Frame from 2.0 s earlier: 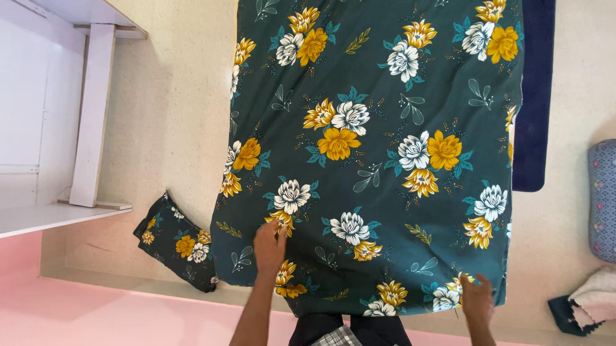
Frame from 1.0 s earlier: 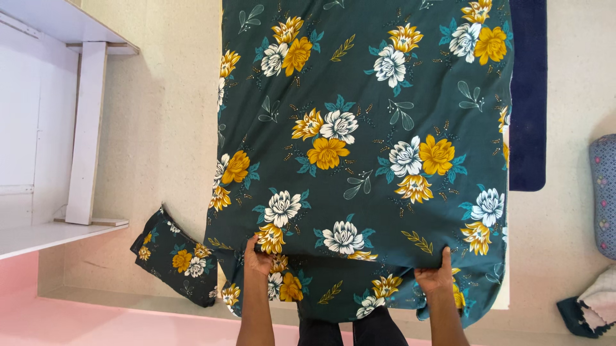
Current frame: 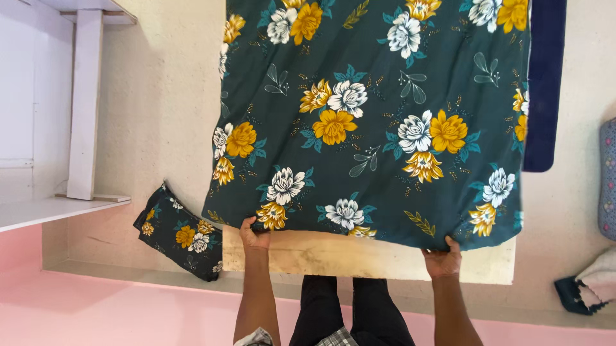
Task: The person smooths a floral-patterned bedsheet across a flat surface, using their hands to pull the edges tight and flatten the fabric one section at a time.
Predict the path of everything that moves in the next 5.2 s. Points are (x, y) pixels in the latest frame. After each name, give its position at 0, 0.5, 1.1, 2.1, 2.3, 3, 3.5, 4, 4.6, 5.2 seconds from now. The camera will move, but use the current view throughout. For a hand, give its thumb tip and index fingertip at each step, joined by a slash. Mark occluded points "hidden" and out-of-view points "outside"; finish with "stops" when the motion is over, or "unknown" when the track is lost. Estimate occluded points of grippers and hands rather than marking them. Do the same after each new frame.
dark green floral bedsheet: (373, 115) (369, 118) (369, 113) (371, 117) (367, 115) (349, 113) (348, 107) (345, 110) (350, 115) (342, 115)
left hand: (251, 215)/(250, 204) (237, 206)/(229, 204) (234, 213)/(215, 215) (221, 182)/(216, 181) (216, 177)/(210, 175) (207, 102)/(210, 110) (214, 116)/(206, 116) (237, 130)/(238, 131) (229, 163)/(228, 175) (232, 176)/(214, 174)
right hand: (451, 234)/(447, 222) (483, 218)/(466, 209) (491, 226)/(484, 228) (500, 213)/(508, 225) (485, 197)/(496, 190) (369, 151)/(377, 140) stops

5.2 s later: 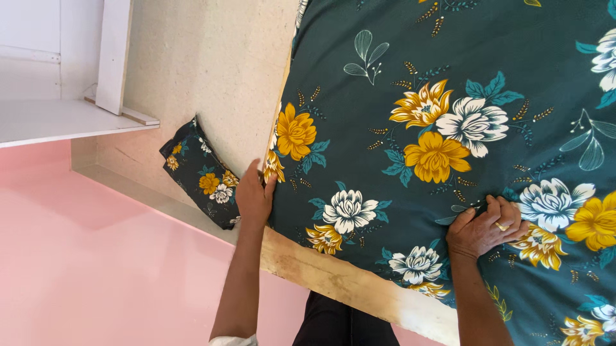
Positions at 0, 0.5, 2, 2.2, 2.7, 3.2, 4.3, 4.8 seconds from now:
dark green floral bedsheet: (452, 144) (457, 155) (427, 114) (427, 114) (426, 83) (428, 63) (460, 30) (461, 7)
left hand: (276, 176)/(254, 163) (306, 189)/(290, 161) (255, 78)/(261, 68) (282, 8)/(288, 3) outside outside outside outside
right hand: (472, 205)/(489, 198) (473, 211)/(490, 203) (345, 166)/(367, 150) (348, 165)/(370, 150) (344, 168)/(365, 155) (347, 167)/(368, 154) (341, 167)/(364, 166) (286, 155)/(291, 149)

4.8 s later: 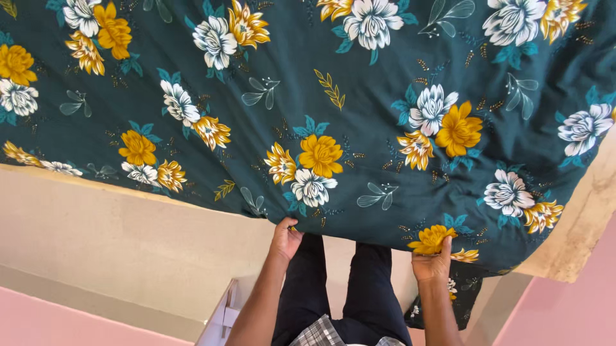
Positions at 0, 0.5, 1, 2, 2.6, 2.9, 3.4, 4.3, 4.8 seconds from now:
dark green floral bedsheet: (322, 111) (305, 113) (289, 117) (281, 118) (282, 110) (260, 102) (235, 92) (196, 94) (196, 93)
left hand: (296, 217)/(297, 207) (269, 215)/(271, 213) (196, 193)/(200, 196) (191, 194)/(193, 200) (203, 179)/(205, 170) (190, 184)/(203, 185) (138, 169)/(143, 169) (113, 157)/(134, 157) (110, 156)/(120, 152)
right hand: (453, 236)/(441, 226) (432, 230)/(434, 234) (353, 164)/(359, 168) (357, 164)/(363, 166) (358, 164)/(364, 166) (354, 163)/(360, 165) (349, 162)/(356, 165) (233, 156)/(239, 138) (238, 160)/(239, 139)

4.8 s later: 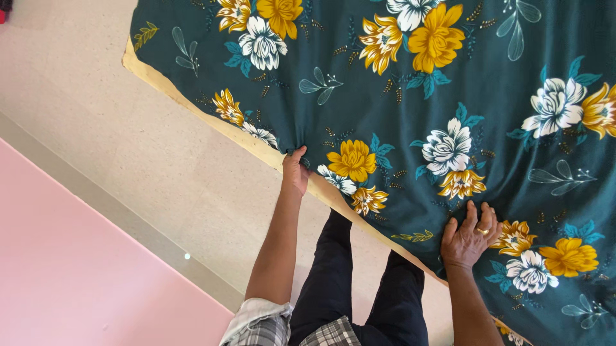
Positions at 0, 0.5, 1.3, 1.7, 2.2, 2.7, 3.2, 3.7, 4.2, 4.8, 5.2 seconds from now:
dark green floral bedsheet: (433, 125) (402, 113) (407, 112) (420, 109) (404, 77) (358, 51) (374, 52) (391, 54) (333, 14) outside outside
left hand: (303, 147)/(304, 140) (234, 109)/(245, 113) (228, 115)/(236, 116) (222, 109)/(231, 112) (202, 91)/(212, 91) (207, 92)/(203, 82) (228, 31)/outside (189, 11)/outside (195, 22)/outside outside outside
right hand: (453, 219)/(471, 202) (455, 215)/(472, 203) (455, 217)/(471, 203) (407, 218)/(428, 199) (408, 211)/(434, 194) (353, 139)/(384, 129) (359, 145)/(387, 133) (361, 149)/(386, 136) (234, 76)/(257, 56) (210, 43)/(231, 26) (208, 41)/(230, 27)

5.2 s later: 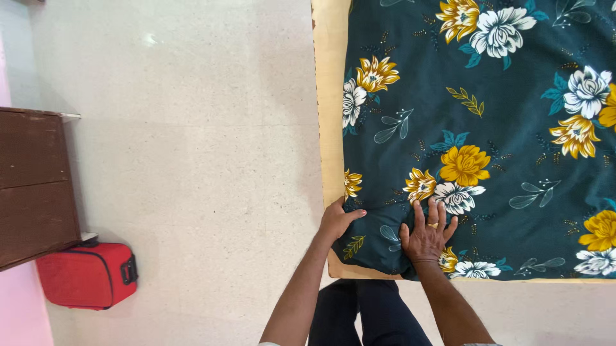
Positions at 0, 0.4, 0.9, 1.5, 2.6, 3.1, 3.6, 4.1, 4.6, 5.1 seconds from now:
dark green floral bedsheet: (481, 135) (485, 130) (465, 134) (504, 90) (479, 60) (482, 47) (498, 55) (541, 41) (585, 50) outside
left hand: (364, 212)/(355, 199) (367, 188)/(351, 175) (339, 154)/(324, 154) outside outside outside outside outside outside outside
right hand: (403, 223)/(417, 202) (398, 211)/(416, 193) (396, 203)/(414, 191) (389, 208)/(409, 197) (412, 9)/(427, 24) outside/(437, 16) (406, 6)/(425, 22) outside outside outside

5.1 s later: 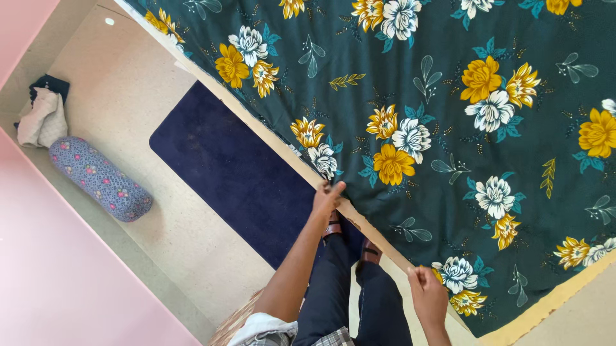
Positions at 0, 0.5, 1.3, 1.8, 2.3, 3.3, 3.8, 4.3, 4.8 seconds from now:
dark green floral bedsheet: (433, 125) (439, 112) (426, 93) (393, 97) (382, 91) (389, 104) (384, 105) (359, 83) (353, 54)
left hand: (341, 186)/(332, 182) (306, 152)/(316, 154) (285, 142)/(291, 145) (282, 138)/(298, 144) (281, 134)/(297, 142) (282, 123)/(295, 118) (282, 126)/(294, 128) (255, 103)/(250, 100) (254, 99)/(254, 97)
right hand: (411, 267)/(412, 270) (374, 205)/(380, 204) (335, 181)/(348, 163) (313, 153)/(324, 144) (304, 150)/(309, 151) (314, 188)/(309, 187) (359, 194)/(347, 200) (264, 79)/(276, 57) (250, 77)/(253, 78)

